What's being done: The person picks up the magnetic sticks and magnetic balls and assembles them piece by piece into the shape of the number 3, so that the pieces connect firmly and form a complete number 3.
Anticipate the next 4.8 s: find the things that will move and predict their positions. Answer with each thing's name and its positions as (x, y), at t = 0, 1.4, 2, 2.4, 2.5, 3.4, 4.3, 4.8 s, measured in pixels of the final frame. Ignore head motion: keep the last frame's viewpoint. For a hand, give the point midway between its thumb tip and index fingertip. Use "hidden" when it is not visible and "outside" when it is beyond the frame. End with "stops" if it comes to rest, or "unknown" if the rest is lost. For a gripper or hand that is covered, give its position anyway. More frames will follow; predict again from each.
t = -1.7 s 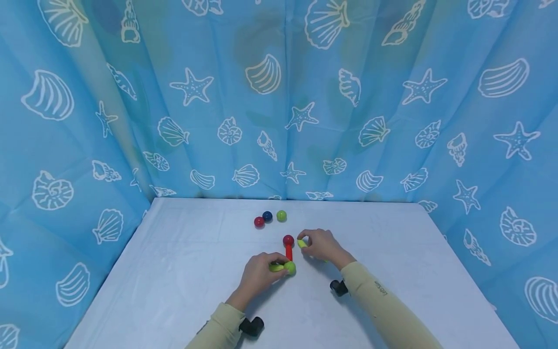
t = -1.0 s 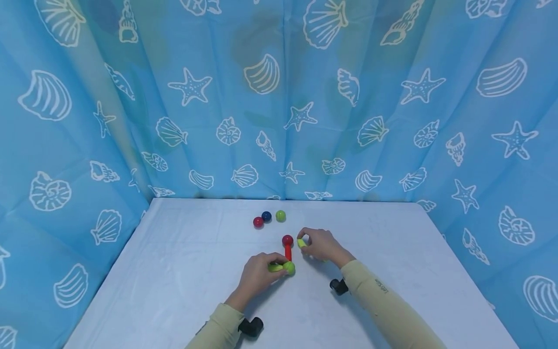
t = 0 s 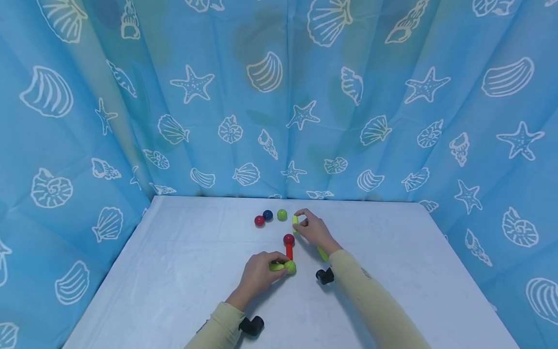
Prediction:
right hand: (298, 219) (291, 223) (291, 222) (293, 220) (294, 218) (286, 210) (289, 211) (290, 213)

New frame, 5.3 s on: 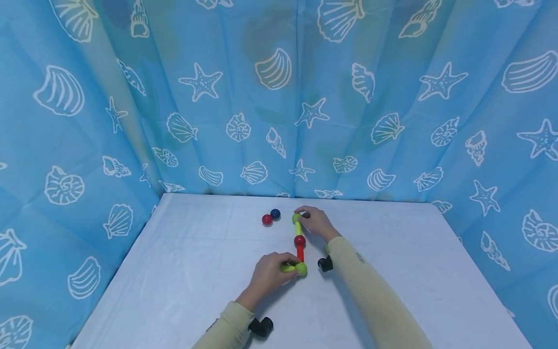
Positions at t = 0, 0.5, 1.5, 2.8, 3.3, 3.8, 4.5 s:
right hand: (300, 214) (305, 216) (310, 216) (334, 248) stops

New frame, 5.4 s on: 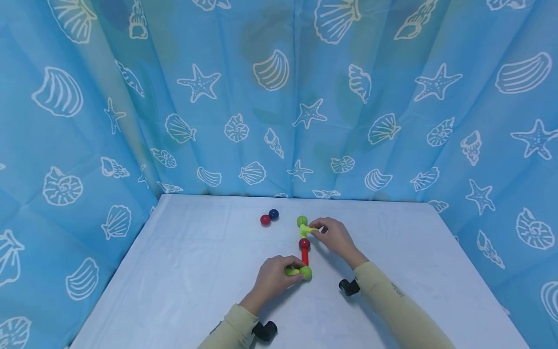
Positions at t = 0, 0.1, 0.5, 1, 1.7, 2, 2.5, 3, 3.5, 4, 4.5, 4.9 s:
lime green magnetic stick: (309, 229) (307, 227) (299, 220) (291, 217) stops
left hand: (308, 267) (308, 267) (308, 267) (308, 267) (308, 267) (307, 267) (308, 267) (307, 267) (308, 267) (308, 267) (303, 260) (286, 244)
right hand: (313, 228) (311, 225) (303, 218) (294, 216) (294, 218) (295, 219) (294, 219) (298, 215) (305, 217) stops

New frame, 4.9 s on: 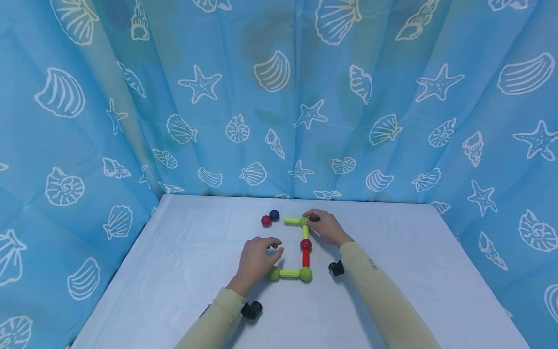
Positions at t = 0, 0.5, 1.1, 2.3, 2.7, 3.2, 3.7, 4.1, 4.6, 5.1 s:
left hand: (286, 244) (277, 228) (277, 215) (283, 215) stops
right hand: (308, 218) (307, 218) (308, 219) (308, 219) (308, 219) (308, 219) (308, 219) (308, 219) (308, 218) (320, 225)

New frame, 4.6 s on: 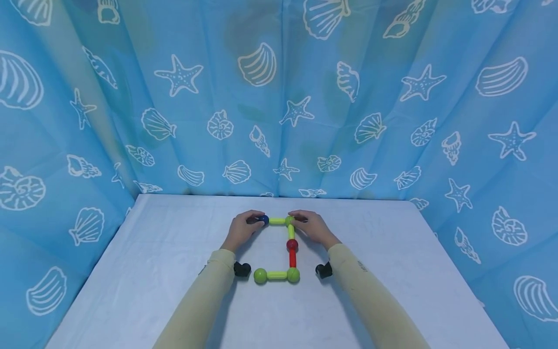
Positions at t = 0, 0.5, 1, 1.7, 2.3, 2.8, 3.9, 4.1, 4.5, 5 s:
peach magnetic stick: hidden hidden (318, 238) (315, 245) (314, 248) (314, 247) (285, 236) (279, 237) (276, 241) (277, 243)
right hand: (294, 217) (305, 224) (317, 233) (317, 242) (317, 245) (317, 245) (290, 234) (284, 237) (281, 239) (282, 241)

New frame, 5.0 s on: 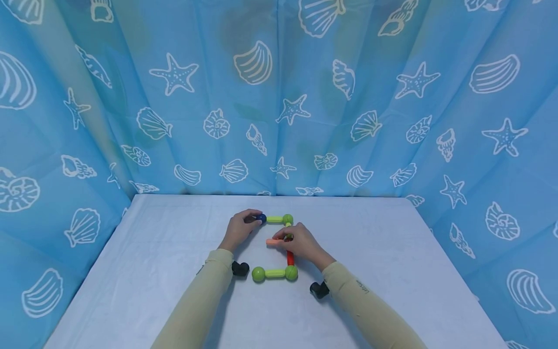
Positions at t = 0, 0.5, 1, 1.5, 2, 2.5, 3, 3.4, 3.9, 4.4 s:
left hand: (266, 215) (266, 215) (266, 215) (266, 215) (266, 215) (266, 216) (267, 216) (265, 215) (255, 222) (255, 224)
right hand: (279, 240) (279, 241) (280, 240) (284, 237) (291, 238) stops

